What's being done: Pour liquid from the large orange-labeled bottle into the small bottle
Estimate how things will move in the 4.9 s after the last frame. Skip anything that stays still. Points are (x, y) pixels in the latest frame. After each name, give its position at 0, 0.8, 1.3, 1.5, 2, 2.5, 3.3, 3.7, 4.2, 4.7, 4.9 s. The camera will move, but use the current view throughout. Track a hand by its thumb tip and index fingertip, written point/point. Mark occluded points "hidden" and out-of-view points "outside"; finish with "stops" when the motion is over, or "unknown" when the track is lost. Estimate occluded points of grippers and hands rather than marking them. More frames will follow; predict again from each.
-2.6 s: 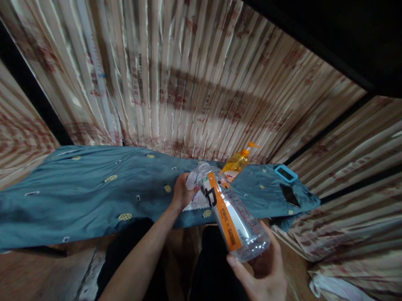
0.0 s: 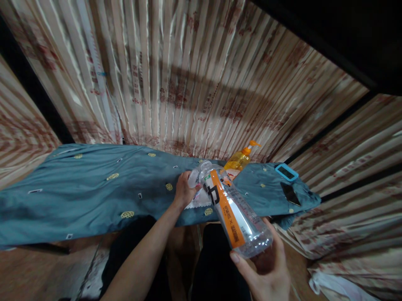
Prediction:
right hand: (234, 245)/(265, 222) (233, 246)/(264, 221) (234, 246)/(264, 220) (234, 246)/(264, 220) (233, 245)/(263, 219) (233, 244)/(263, 219) (231, 247)/(262, 220) (231, 244)/(261, 220) (228, 251)/(260, 220) stops

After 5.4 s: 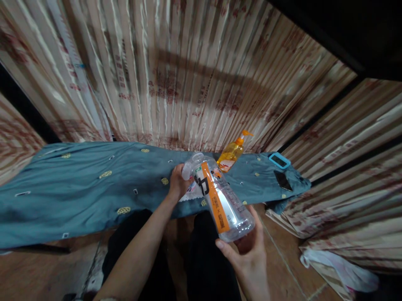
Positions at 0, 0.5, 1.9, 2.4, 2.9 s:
large clear bottle with orange label: (221, 198) (222, 200) hidden hidden (227, 218)

